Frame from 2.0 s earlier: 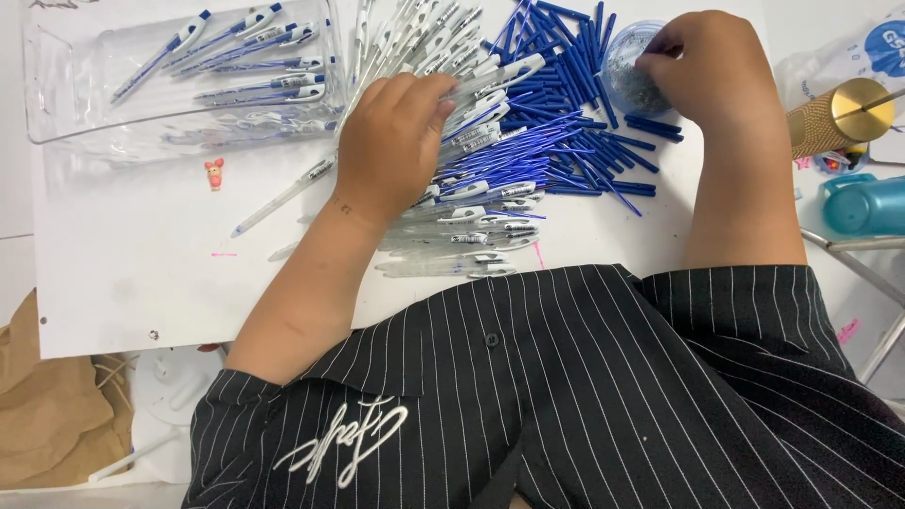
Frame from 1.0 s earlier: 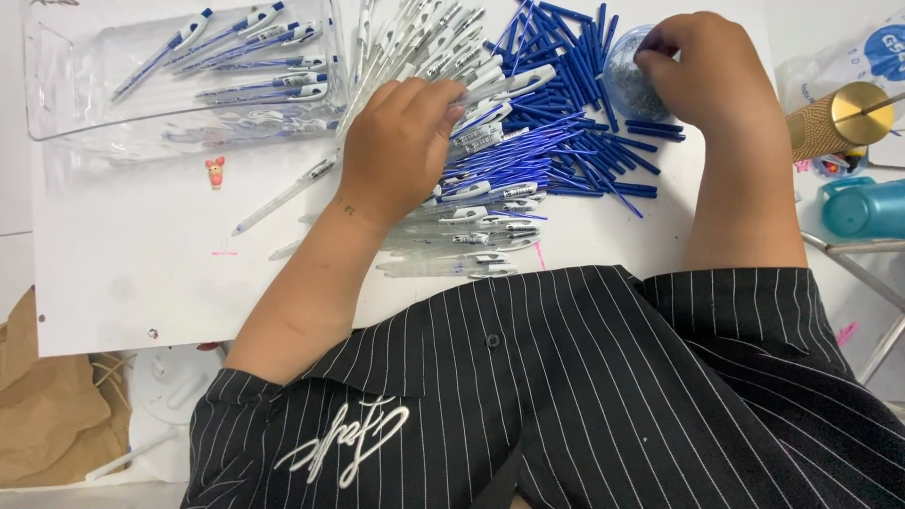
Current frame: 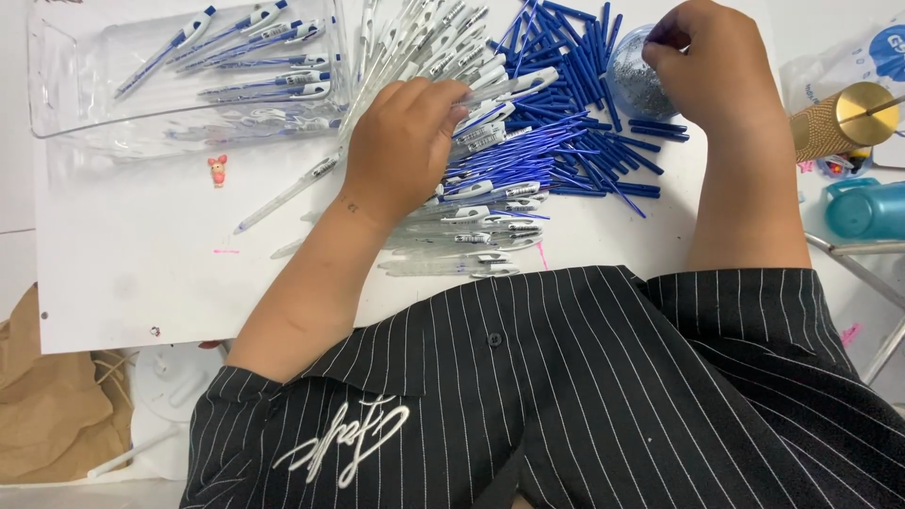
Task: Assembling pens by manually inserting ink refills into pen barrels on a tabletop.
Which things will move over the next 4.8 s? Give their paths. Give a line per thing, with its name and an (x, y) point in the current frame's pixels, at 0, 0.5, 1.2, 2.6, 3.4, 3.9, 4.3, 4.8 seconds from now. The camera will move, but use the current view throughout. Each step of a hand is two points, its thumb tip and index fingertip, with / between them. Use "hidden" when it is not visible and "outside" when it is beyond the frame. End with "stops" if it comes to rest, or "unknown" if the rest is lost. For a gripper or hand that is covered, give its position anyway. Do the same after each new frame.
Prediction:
clear pen barrel with white clip: (501, 91) (503, 95) (506, 102) (502, 73) (502, 72) (506, 80) stops
thin blue ink refill: hidden hidden hidden (510, 100) (637, 15) (626, 32) (486, 90) (489, 91)
left hand: (456, 111)/(466, 95) (459, 113)/(470, 100) (462, 119)/(476, 105) (455, 111)/(472, 90) (453, 104)/(461, 112) (456, 110)/(461, 120) stops
right hand: (653, 48)/(649, 45) (642, 64)/(651, 55) (572, 84)/(571, 71) (525, 92)/(522, 92) outside/(734, 6) outside/(690, 15) (542, 101)/(545, 86) (530, 114)/(526, 106)

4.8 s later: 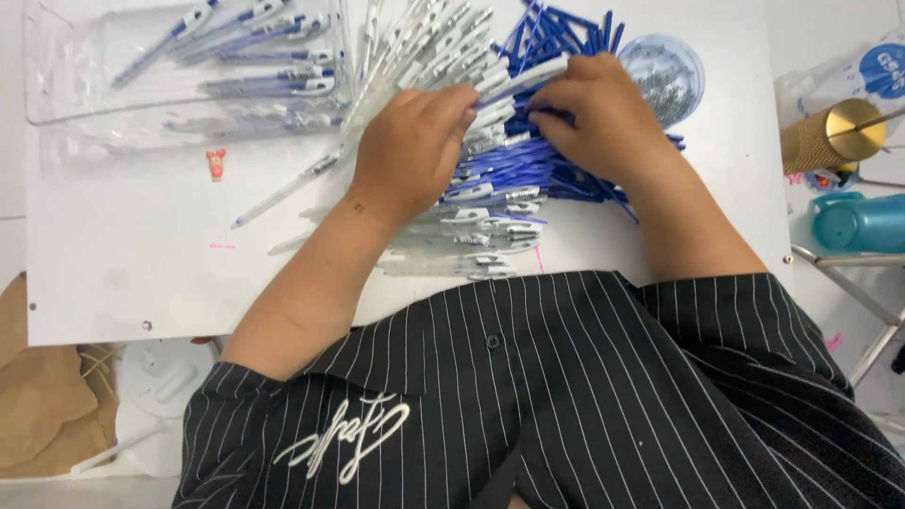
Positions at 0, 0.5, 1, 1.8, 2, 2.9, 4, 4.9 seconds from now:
clear pen barrel with white clip: (512, 85) (510, 88) (505, 83) (509, 100) (512, 104) (496, 71) (282, 44) (282, 44)
thin blue ink refill: (495, 93) (494, 97) (488, 93) (494, 107) (496, 110) (476, 80) hidden hidden
dark blue pen plunger: hidden hidden (579, 52) (574, 85) (576, 92) (562, 45) hidden hidden
left hand: (461, 115)/(465, 123) (462, 116)/(469, 122) (456, 110)/(469, 110) (464, 117)/(474, 119) (468, 118)/(474, 128) (455, 96)/(468, 86) (385, 49)/(391, 51) (436, 114)/(433, 103)
right hand: (533, 117)/(529, 110) (532, 118)/(532, 108) (599, 56)/(578, 41) (569, 92)/(553, 44) (562, 106)/(544, 41) (589, 65)/(586, 27) (668, 20)/(671, 30) (638, 44)/(639, 46)

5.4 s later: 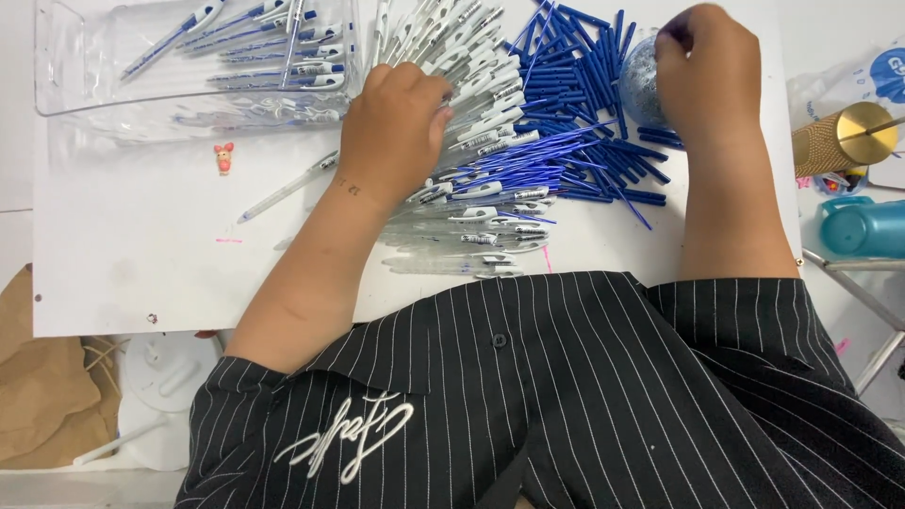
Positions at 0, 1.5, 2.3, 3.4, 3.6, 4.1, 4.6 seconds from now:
left hand: (444, 113)/(447, 100) (451, 103)/(463, 92) (464, 113)/(469, 100) (461, 117)/(477, 107) (463, 119)/(482, 110) (469, 124)/(487, 116) (476, 128)/(490, 118)
right hand: (668, 37)/(663, 37) (657, 62)/(640, 57) (622, 82)/(638, 91) (614, 87)/(610, 78) (577, 114)/(581, 106) (571, 112)/(571, 107) (557, 111)/(553, 107)

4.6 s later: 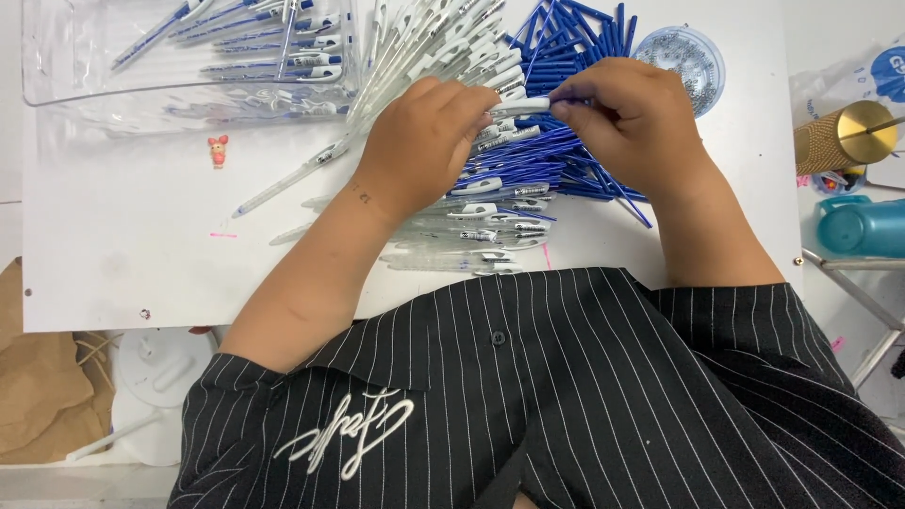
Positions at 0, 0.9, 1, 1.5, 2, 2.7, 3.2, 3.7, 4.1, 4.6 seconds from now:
clear pen barrel with white clip: (506, 107) (494, 74) (493, 74) (491, 74) (498, 82) (500, 82) (502, 85) (501, 86) (499, 83) (505, 99)
thin blue ink refill: hidden (549, 132) (551, 126) (625, 31) (626, 36) (627, 38) hidden hidden hidden hidden
dark blue pen plunger: hidden hidden hidden hidden hidden hidden hidden (596, 91) (609, 51) (571, 84)
left hand: (477, 121)/(491, 111) (465, 96)/(475, 94) (466, 96)/(473, 97) (469, 95)/(479, 90) (476, 103)/(487, 93) (474, 104)/(483, 101) (476, 108)/(484, 99) (476, 109)/(484, 98) (476, 107)/(484, 96) (481, 117)/(489, 106)
right hand: (559, 104)/(556, 101) (614, 121)/(609, 109) (610, 110)/(614, 101) outside outside outside (579, 101)/(575, 90) (579, 98)/(578, 94) (656, 41)/(650, 50) (605, 63)/(602, 79)

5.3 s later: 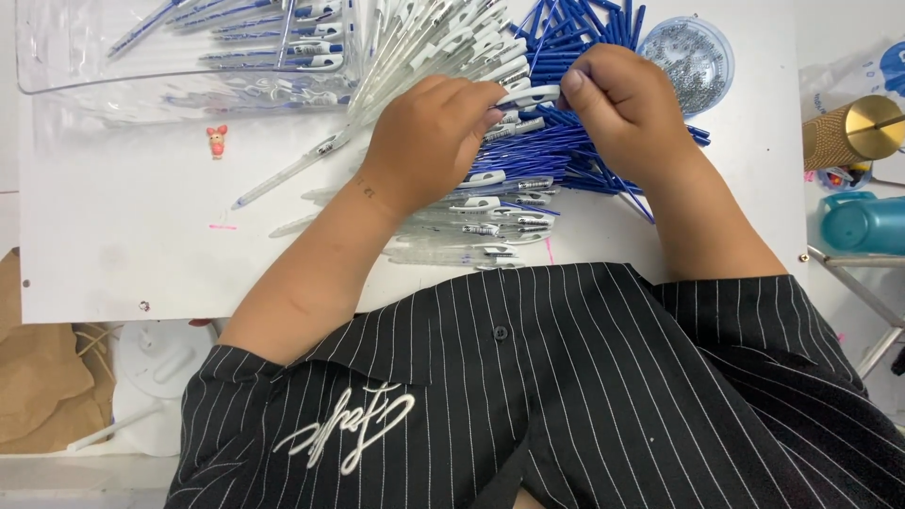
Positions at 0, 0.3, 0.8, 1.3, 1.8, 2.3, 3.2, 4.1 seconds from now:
clear pen barrel with white clip: (515, 98) (504, 73) (389, 65) (271, 58) stops
clear pen barrel with white clip: hidden hidden hidden hidden hidden (512, 84) (511, 77) (498, 64)
dark blue pen plunger: (563, 92) (562, 62) hidden hidden hidden hidden hidden hidden
left hand: (493, 115)/(502, 99) (480, 95)/(495, 75) (258, 30)/(271, 3) (414, 82)/(427, 33) (402, 89)/(426, 73) (469, 96)/(498, 78) (479, 98)/(492, 74) (474, 87)/(481, 64)
right hand: (571, 77)/(564, 101) (595, 55)/(581, 65) (680, 15)/(676, 18) (658, 40)/(665, 34) (662, 51)/(668, 41) (620, 39)/(639, 32) (553, 96)/(552, 77) outside

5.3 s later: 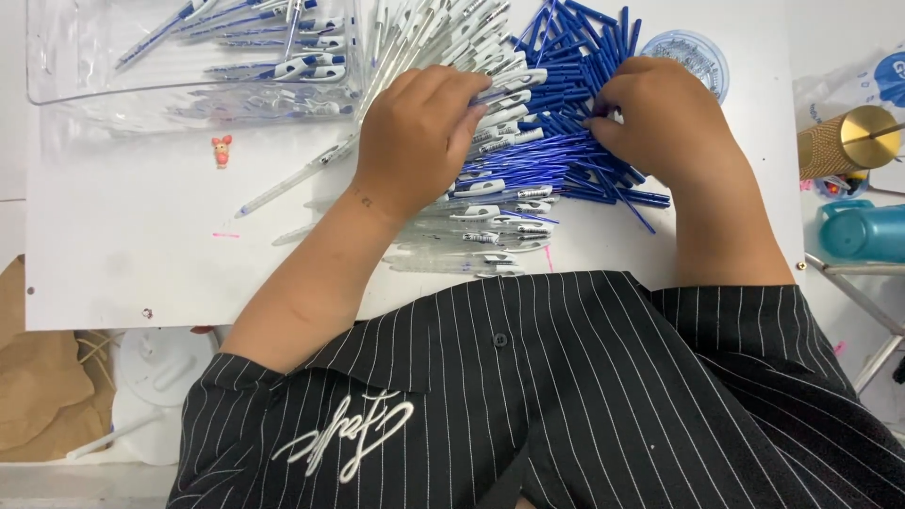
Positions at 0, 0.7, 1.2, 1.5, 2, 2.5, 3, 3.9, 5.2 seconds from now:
clear pen barrel with white clip: (502, 83) (505, 79) (511, 98) (521, 99) (521, 100) (521, 95) (526, 105) hidden (293, 40)
thin blue ink refill: (484, 91) (488, 89) (493, 105) (502, 107) (500, 108) (501, 103) hidden hidden hidden
dark blue pen plunger: (594, 116) (580, 67) (568, 95) (580, 94) (575, 94) (575, 88) (573, 96) hidden hidden
left hand: (479, 105)/(486, 85) (478, 100)/(487, 78) (486, 111)/(498, 93) (491, 114)/(502, 97) (492, 115)/(501, 97) (492, 109)/(500, 91) (493, 121)/(502, 114) (313, 18)/outside (406, 97)/(422, 78)
right hand: (592, 121)/(600, 113) (612, 73)/(608, 65) (578, 86)/(578, 103) (567, 104)/(595, 64) (591, 86)/(580, 87) (592, 79)/(584, 89) (584, 87)/(583, 104) (666, 19)/(659, 5) (672, 50)/(673, 54)

